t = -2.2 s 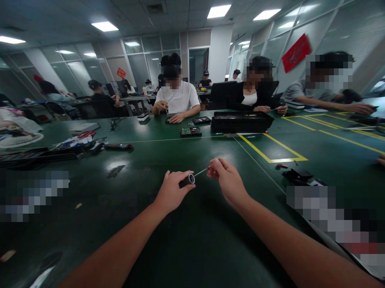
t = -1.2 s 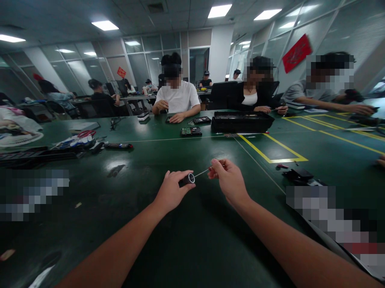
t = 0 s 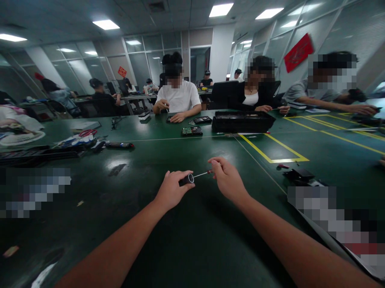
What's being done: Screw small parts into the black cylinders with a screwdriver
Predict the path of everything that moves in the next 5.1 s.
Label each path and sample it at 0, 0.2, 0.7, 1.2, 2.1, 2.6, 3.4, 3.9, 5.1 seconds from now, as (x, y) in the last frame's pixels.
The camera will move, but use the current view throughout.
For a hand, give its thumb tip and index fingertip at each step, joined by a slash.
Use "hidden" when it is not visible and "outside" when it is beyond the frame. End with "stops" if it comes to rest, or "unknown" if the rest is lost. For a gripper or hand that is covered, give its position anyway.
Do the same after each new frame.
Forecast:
black cylinder with silver rim: (187, 180) (186, 179) (187, 180) (190, 178) (189, 179) (188, 178) (185, 167) hidden (77, 183)
small red-handled screwdriver: (207, 173) (205, 172) (206, 172) (210, 169) (205, 169) (208, 168) hidden hidden (204, 163)
left hand: (193, 184)/(193, 173) (192, 184)/(193, 172) (192, 185)/(193, 173) (194, 182)/(196, 170) (193, 184)/(195, 172) (194, 182)/(194, 171) (192, 169)/(192, 170) (192, 169)/(192, 170) (81, 178)/(81, 172)

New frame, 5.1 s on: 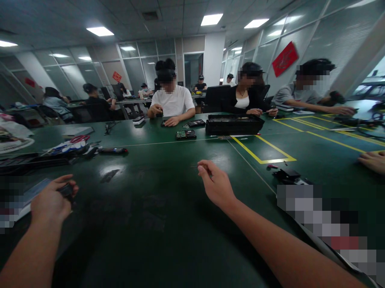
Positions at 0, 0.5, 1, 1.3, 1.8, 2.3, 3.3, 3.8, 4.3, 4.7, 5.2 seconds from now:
black cylinder with silver rim: (66, 191) (67, 191) (68, 191) (70, 192) (104, 179) (167, 172) (179, 180) stops
small red-handled screwdriver: (196, 166) (196, 166) (196, 167) (196, 167) (199, 168) (201, 168) (195, 174) (194, 174) stops
left hand: (71, 186)/(70, 180) (73, 188)/(72, 179) (73, 188)/(72, 178) (73, 189)/(73, 178) (104, 175)/(108, 164) (169, 174)/(173, 162) (182, 185)/(185, 174) stops
right hand: (201, 168)/(197, 165) (200, 168)/(196, 166) (199, 168)/(195, 166) (199, 169)/(195, 167) (198, 169)/(195, 167) (198, 170)/(194, 166) (200, 168)/(198, 167) (196, 170)/(198, 174) (198, 170)/(193, 167) (198, 169)/(195, 174) (201, 169)/(196, 167)

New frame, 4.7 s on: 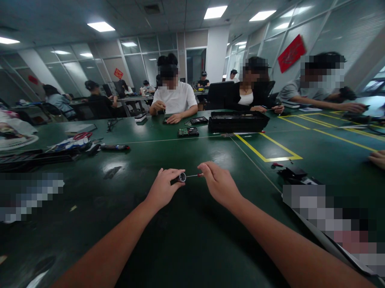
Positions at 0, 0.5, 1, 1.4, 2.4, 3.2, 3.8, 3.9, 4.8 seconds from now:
black cylinder with silver rim: (180, 178) (179, 178) (180, 174) (178, 174) (182, 188) (102, 174) (73, 187) stops
small red-handled screwdriver: (197, 175) (197, 174) (205, 169) (204, 166) (202, 168) stops
left hand: (183, 182)/(186, 171) (182, 182)/(185, 170) (182, 179)/(185, 167) (182, 178)/(182, 165) (189, 190)/(188, 189) (103, 168)/(105, 167) (78, 183)/(77, 178) stops
right hand: (201, 166)/(197, 171) (204, 166)/(199, 164) (217, 157)/(213, 164) (214, 157)/(210, 161) (211, 159)/(206, 162) stops

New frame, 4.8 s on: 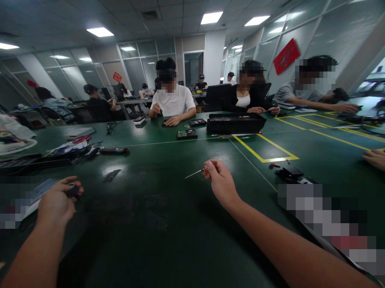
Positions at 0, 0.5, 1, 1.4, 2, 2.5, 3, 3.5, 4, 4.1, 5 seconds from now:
black cylinder with silver rim: (73, 190) (86, 185) (154, 170) (185, 186) (180, 180) (179, 178) (180, 180) (181, 182) (177, 177) stops
small red-handled screwdriver: (200, 170) (200, 171) (201, 170) (201, 181) (197, 171) (196, 172) (197, 174) (198, 177) (194, 175) stops
left hand: (77, 187)/(76, 181) (90, 181)/(90, 175) (159, 174)/(161, 163) (185, 189)/(193, 183) (183, 185)/(187, 173) (182, 183)/(185, 172) (183, 185)/(186, 173) (183, 186)/(187, 175) (180, 182)/(183, 170) stops
right hand: (208, 162)/(204, 165) (207, 162)/(203, 166) (204, 161)/(201, 165) (203, 162)/(202, 173) (203, 163)/(201, 169) (200, 165)/(200, 171) (200, 165)/(207, 182) (201, 165)/(198, 176) (199, 172)/(194, 167) (200, 168)/(195, 172) (198, 174)/(195, 166)

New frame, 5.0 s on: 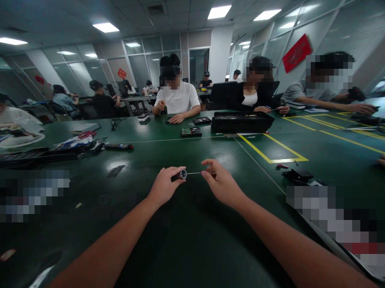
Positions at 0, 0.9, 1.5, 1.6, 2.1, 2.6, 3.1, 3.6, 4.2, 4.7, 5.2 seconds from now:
right hand: (203, 172)/(200, 164) (207, 166)/(203, 163) (206, 169)/(202, 163) (205, 169)/(201, 166) (204, 166)/(203, 166) (210, 161)/(209, 165) (208, 163)/(208, 166) (205, 165)/(206, 168) (208, 165)/(202, 169) stops

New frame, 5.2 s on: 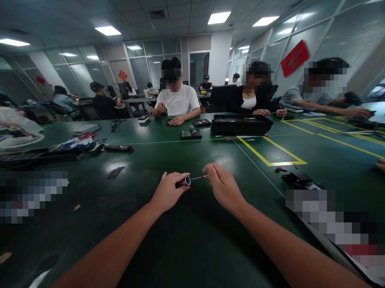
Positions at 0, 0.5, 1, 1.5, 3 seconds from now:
small red-handled screwdriver: (203, 177) (204, 176) (201, 176) (210, 170) (208, 168)
left hand: (187, 186)/(190, 175) (187, 186)/(190, 175) (186, 185)/(189, 176) (187, 184)/(193, 173) (194, 187)/(192, 184)
right hand: (208, 167)/(203, 174) (208, 165)/(205, 173) (207, 169)/(204, 167) (220, 159)/(217, 165) (215, 163)/(211, 165)

